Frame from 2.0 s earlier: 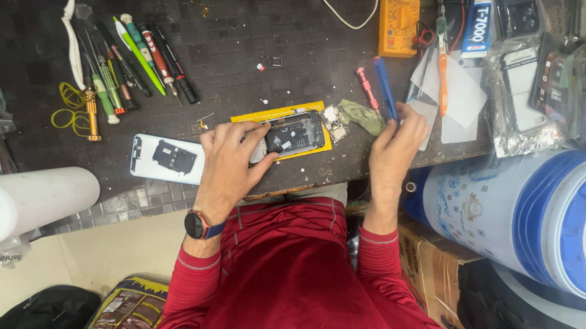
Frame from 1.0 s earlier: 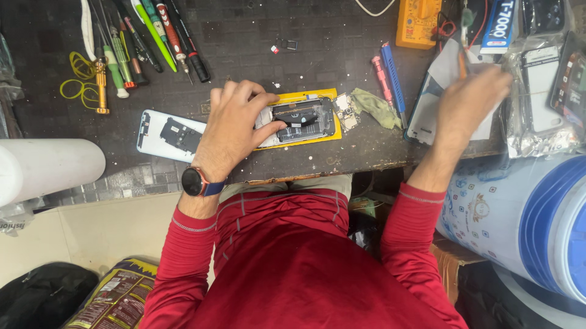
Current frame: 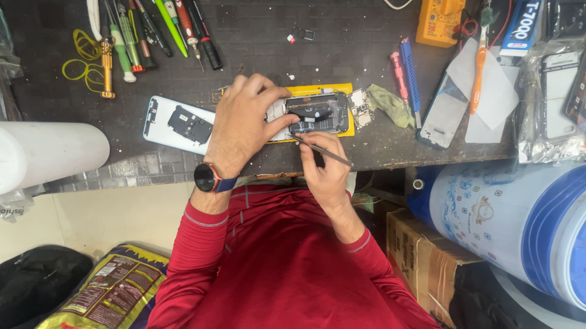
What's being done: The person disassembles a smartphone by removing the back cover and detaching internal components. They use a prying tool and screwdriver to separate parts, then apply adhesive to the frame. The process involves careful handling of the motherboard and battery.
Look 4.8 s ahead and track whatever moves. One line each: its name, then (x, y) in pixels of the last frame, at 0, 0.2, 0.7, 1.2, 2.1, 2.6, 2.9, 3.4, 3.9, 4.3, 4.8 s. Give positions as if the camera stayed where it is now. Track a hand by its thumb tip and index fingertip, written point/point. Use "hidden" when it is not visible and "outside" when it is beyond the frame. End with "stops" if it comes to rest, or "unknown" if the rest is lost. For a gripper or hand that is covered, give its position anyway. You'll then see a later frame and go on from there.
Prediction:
metal tweezers: (322, 151) (310, 166) (295, 173) (284, 174) (301, 177) (298, 178) (297, 174) (294, 175) (286, 175) (289, 178) (305, 184)
left hand: (296, 120)/(285, 95) (297, 120)/(287, 95) (295, 121)/(285, 95) (273, 138)/(280, 98) (285, 134)/(283, 103) (287, 130)/(283, 102) (286, 130)/(283, 102) (286, 130)/(282, 101) (285, 131)/(283, 103) (284, 131)/(281, 102) (283, 131)/(276, 109)
right hand: (304, 146)/(307, 139) (295, 152)/(303, 149) (283, 152)/(291, 151) (281, 152)/(288, 150) (291, 159)/(296, 154) (291, 156)/(299, 154) (291, 153)/(300, 152) (290, 153)/(297, 152) (284, 151)/(290, 148) (283, 155)/(291, 154) (294, 164)/(313, 163)

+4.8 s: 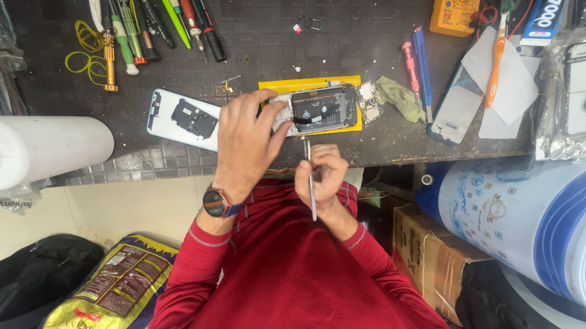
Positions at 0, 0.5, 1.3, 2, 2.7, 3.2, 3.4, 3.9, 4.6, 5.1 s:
metal tweezers: (310, 179) (333, 196) (327, 172) (303, 141) (298, 140) (297, 140) (297, 140) (303, 135) (329, 129) (338, 126)
left hand: (289, 125)/(281, 102) (296, 145)/(284, 122) (298, 141)/(299, 129) (295, 143)/(277, 97) (293, 144)/(278, 97) (294, 146)/(278, 98) (294, 146)/(276, 100) (291, 144)/(274, 94) (239, 147)/(231, 136) (234, 130)/(220, 112)
right hand: (300, 159)/(319, 158) (322, 172)/(326, 172) (318, 150)/(308, 139) (316, 134)/(296, 130) (310, 137)/(294, 130) (310, 136)/(296, 131) (304, 138)/(297, 132) (314, 130)/(308, 118) (327, 134)/(326, 116) (342, 126)/(341, 112)

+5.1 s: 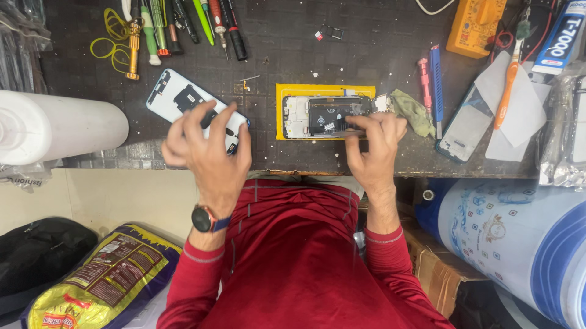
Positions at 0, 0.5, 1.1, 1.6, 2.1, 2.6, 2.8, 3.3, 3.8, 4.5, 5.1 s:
metal tweezers: (346, 133) (366, 132) (392, 130) (400, 130) (400, 130) (405, 129) (405, 126) (405, 119) (404, 112) (404, 77) (404, 46)
opened smartphone frame: (327, 117) (327, 117) (327, 117) (330, 117) (333, 119) (328, 114) (326, 111) (319, 108) (309, 102) (306, 116) (316, 105)
white phone back cover: (198, 111) (186, 103) (203, 110) stops
flat yellow Meetoo box: (325, 90) (325, 90) (325, 90) (325, 90) (325, 90) (325, 90) (284, 84) (273, 84) stops
small phone motherboard: (383, 103) (383, 103) (383, 103) (383, 103) (383, 103) (383, 103) (383, 103) (383, 103) (383, 103) (337, 50) (362, 68)
left hand: (245, 128)/(232, 109) (249, 94)/(241, 85) (287, 114)/(267, 78) (323, 143)/(329, 92) (317, 144)/(325, 98) (325, 143)/(322, 94) (329, 140)/(315, 89) (323, 134)/(325, 81) (312, 141)/(312, 77) (296, 147)/(305, 88) (312, 129)/(320, 86)
right hand: (351, 134)/(350, 120) (361, 132)/(362, 122) (384, 134)/(384, 122) (392, 138)/(393, 125) (385, 141)/(383, 126) (382, 137)/(383, 123) (381, 140)/(382, 125) (387, 138)/(393, 121) (376, 127)/(391, 103) (338, 90)/(343, 42) (381, 76)/(396, 60)

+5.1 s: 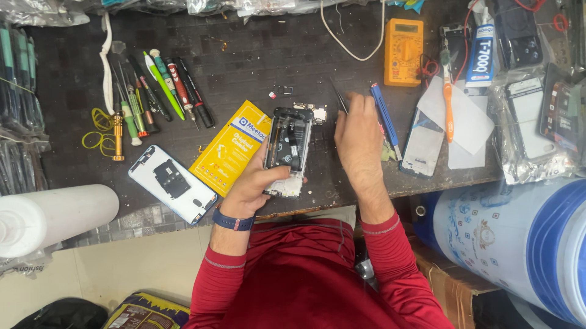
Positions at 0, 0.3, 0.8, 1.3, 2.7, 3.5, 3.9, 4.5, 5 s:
blue utility knife: (385, 118) (385, 118) (380, 111) (415, 154) (353, 189) stops
left hand: (289, 172)/(291, 133) (294, 171)/(295, 132) (299, 160)/(297, 125) (301, 156)/(304, 127) stops
right hand: (342, 114)/(351, 98) (347, 112)/(362, 99) (389, 136)/(397, 123) (395, 149)/(405, 144) (328, 182)/(337, 183) (329, 174)/(344, 172) stops

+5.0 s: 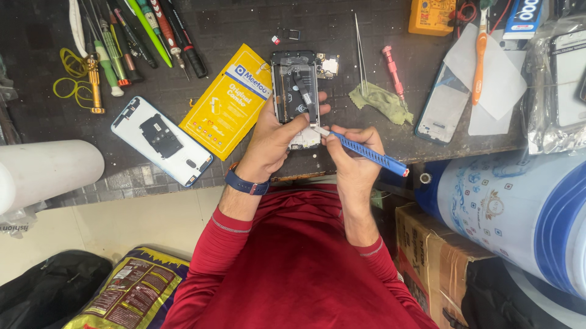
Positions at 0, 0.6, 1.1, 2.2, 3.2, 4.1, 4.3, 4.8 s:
blue utility knife: (365, 153) (358, 170) (362, 164) (369, 152) (364, 161) stops
right hand: (332, 136)/(347, 137) (320, 147)/(328, 137) (324, 143)/(331, 136) (327, 138)/(332, 131) (320, 139)/(327, 134) stops

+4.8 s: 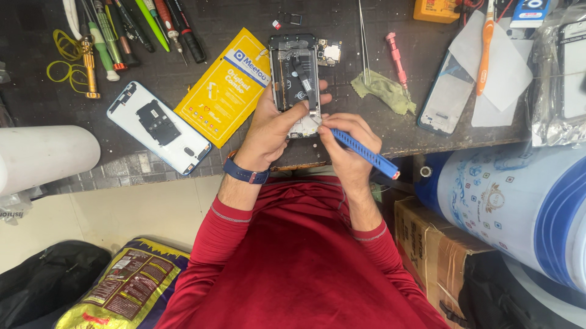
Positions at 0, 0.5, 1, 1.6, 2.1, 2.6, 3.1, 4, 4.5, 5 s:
blue utility knife: (362, 152) (362, 155) (363, 152) (362, 152) (362, 155) (365, 150) (366, 149) (355, 158) (363, 158) (400, 149)
right hand: (320, 127)/(325, 122) (319, 131)/(327, 124) (321, 128)/(328, 123) (319, 126)/(326, 122) (319, 129)/(327, 124) (322, 129)/(331, 123) (323, 128)/(329, 124) (318, 130)/(324, 125) (318, 132)/(329, 129) (361, 132)/(358, 126)

